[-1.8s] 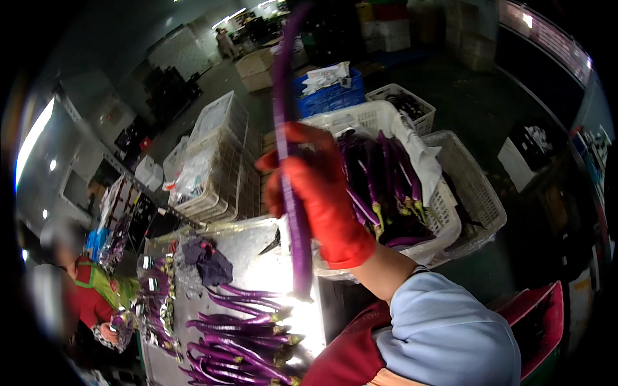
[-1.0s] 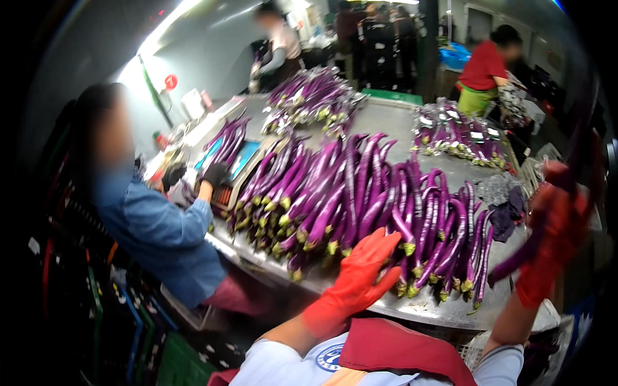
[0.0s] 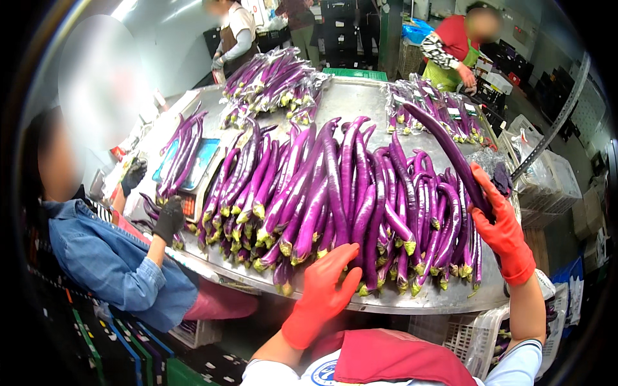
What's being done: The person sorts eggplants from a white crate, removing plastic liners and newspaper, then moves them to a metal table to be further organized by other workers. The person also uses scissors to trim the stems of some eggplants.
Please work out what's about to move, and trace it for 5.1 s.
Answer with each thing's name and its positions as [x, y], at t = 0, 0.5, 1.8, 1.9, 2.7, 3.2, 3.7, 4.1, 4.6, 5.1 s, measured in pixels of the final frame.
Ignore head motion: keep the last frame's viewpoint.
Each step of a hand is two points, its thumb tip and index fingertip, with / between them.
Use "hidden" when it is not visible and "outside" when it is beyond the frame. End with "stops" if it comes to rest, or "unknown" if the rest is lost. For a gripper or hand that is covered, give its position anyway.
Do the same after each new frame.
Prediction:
long slender purple eggplant: [458, 159] [480, 191] [448, 154] [447, 160] [498, 211] [488, 210] [489, 215] [517, 224] [503, 226] [510, 228]
curved slender purple eggplant: hidden hidden [436, 168] [434, 166] [485, 216] [476, 215] [478, 218] [509, 220] [494, 225] [501, 228]
thick purple eggplant: hidden hidden hidden hidden hidden [315, 146] [348, 167] hidden hidden hidden
left hand: [354, 269]/[355, 246] [354, 143]/[331, 132] [445, 148]/[442, 149] [444, 158]/[440, 157] [363, 222]/[344, 213] [324, 115]/[306, 108] [361, 183]/[367, 160] [348, 177]/[351, 165] [408, 184]/[400, 175] [420, 155]/[420, 144]
right hand: [477, 210]/[474, 170] [490, 239]/[494, 201] [445, 191]/[454, 172] [443, 200]/[453, 176] [485, 232]/[473, 225] [479, 228]/[467, 223] [481, 229]/[467, 228] [507, 227]/[497, 222] [497, 232]/[485, 229] [503, 233]/[491, 230]

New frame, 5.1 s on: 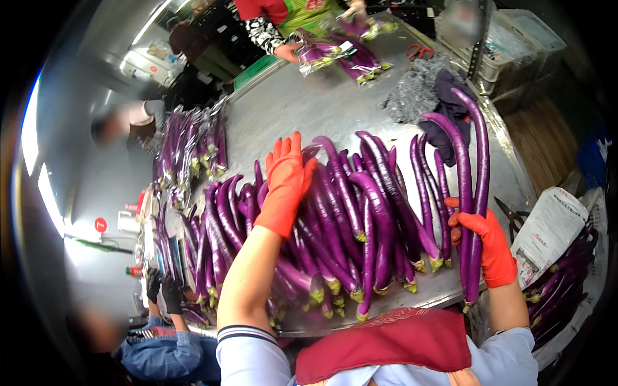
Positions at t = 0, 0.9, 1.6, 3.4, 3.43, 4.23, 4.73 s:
long slender purple eggplant: [481, 193] [502, 191] [452, 213] outside outside outside hidden
curved slender purple eggplant: [465, 198] [488, 193] [425, 202] outside outside outside hidden
left hand: [312, 154]/[305, 140] [373, 295]/[382, 276] [406, 309]/[374, 256] outside outside outside [462, 377]/[468, 368]
right hand: [466, 213]/[453, 202] [485, 207]/[474, 196] [405, 257]/[398, 221] outside outside outside [533, 375]/[542, 366]

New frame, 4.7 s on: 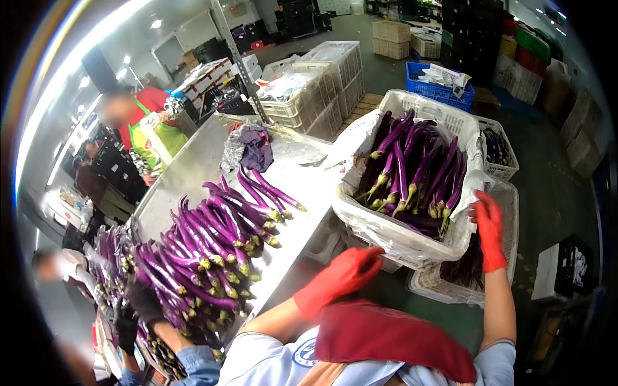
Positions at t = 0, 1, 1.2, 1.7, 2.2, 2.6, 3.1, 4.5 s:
black scissors: hidden hidden [324, 160] [283, 136] [389, 199] [431, 217] [457, 226] [439, 214]
thick long-stemmed purple eggplant: [394, 135] [394, 135] [394, 135] [394, 135] [394, 135] [394, 135] [394, 135] [409, 135]
left hand: [378, 262]/[379, 255] [335, 176]/[334, 161] [328, 175]/[320, 162] [282, 133]/[275, 128] [395, 191]/[412, 181] [452, 197]/[465, 194] [399, 129]/[398, 129] [403, 122]/[421, 124]
right hand: [479, 204]/[477, 193] [414, 221]/[412, 217] [420, 225]/[418, 221] [397, 206]/[392, 199] [388, 214]/[402, 193] [421, 226]/[435, 209] [444, 237]/[456, 217] [432, 235]/[425, 225]

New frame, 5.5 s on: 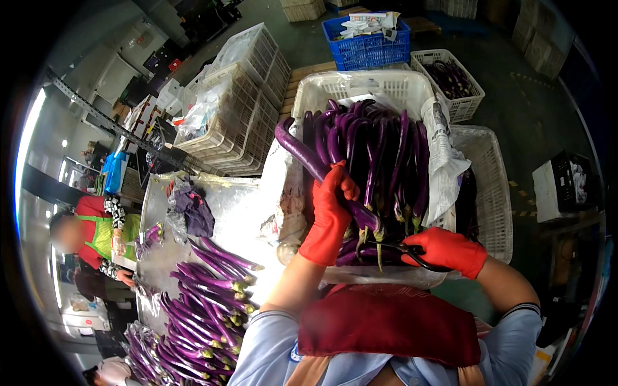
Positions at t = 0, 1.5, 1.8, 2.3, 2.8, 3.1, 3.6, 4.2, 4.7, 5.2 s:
black scissors: [410, 252] [434, 233] [434, 233] [423, 212] [478, 231] [526, 229] [475, 240] [412, 255] [418, 242] [430, 229]
straight purple eggplant: hidden hidden [322, 172] [344, 153] [460, 160] [510, 182] hidden hidden hidden hidden
purple eggplant with bent tip: hidden hidden hidden hidden hidden [382, 167] [360, 152] [344, 148] [251, 177] [231, 220]
left hand: [338, 166]/[340, 162] [325, 183]/[307, 159] [348, 166]/[317, 146] [353, 162]/[331, 125] [386, 162]/[380, 132] [384, 173]/[375, 156] [351, 146]/[363, 136] [331, 144]/[341, 132] [265, 181]/[247, 170] [214, 236]/[203, 227]
right hand: [404, 260]/[406, 249] [422, 235]/[419, 220] [420, 234]/[418, 217] [423, 205]/[403, 189] [456, 228]/[472, 207] [521, 215]/[535, 197] [464, 238]/[463, 220] [397, 273]/[399, 240] [407, 245]/[409, 236] [417, 231]/[415, 220]

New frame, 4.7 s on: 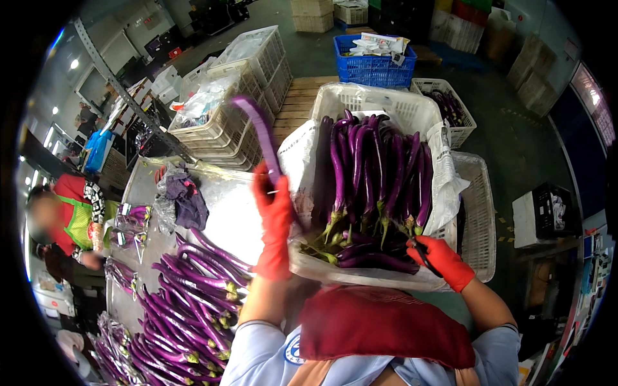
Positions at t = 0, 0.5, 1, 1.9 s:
black scissors: [419, 249] [431, 237] [427, 240] [395, 253]
purple eggplant with bent tip: [274, 169] [242, 211] [218, 246] [218, 246]
long hooked purple eggplant: [338, 174] [338, 174] [340, 167] [394, 156]
left hand: [283, 176]/[265, 163] [210, 229]/[200, 218] [349, 171]/[346, 167] [374, 194]/[394, 175]
right hand: [409, 251]/[410, 244] [420, 238]/[417, 229] [416, 240]/[415, 226] [388, 266]/[385, 245]

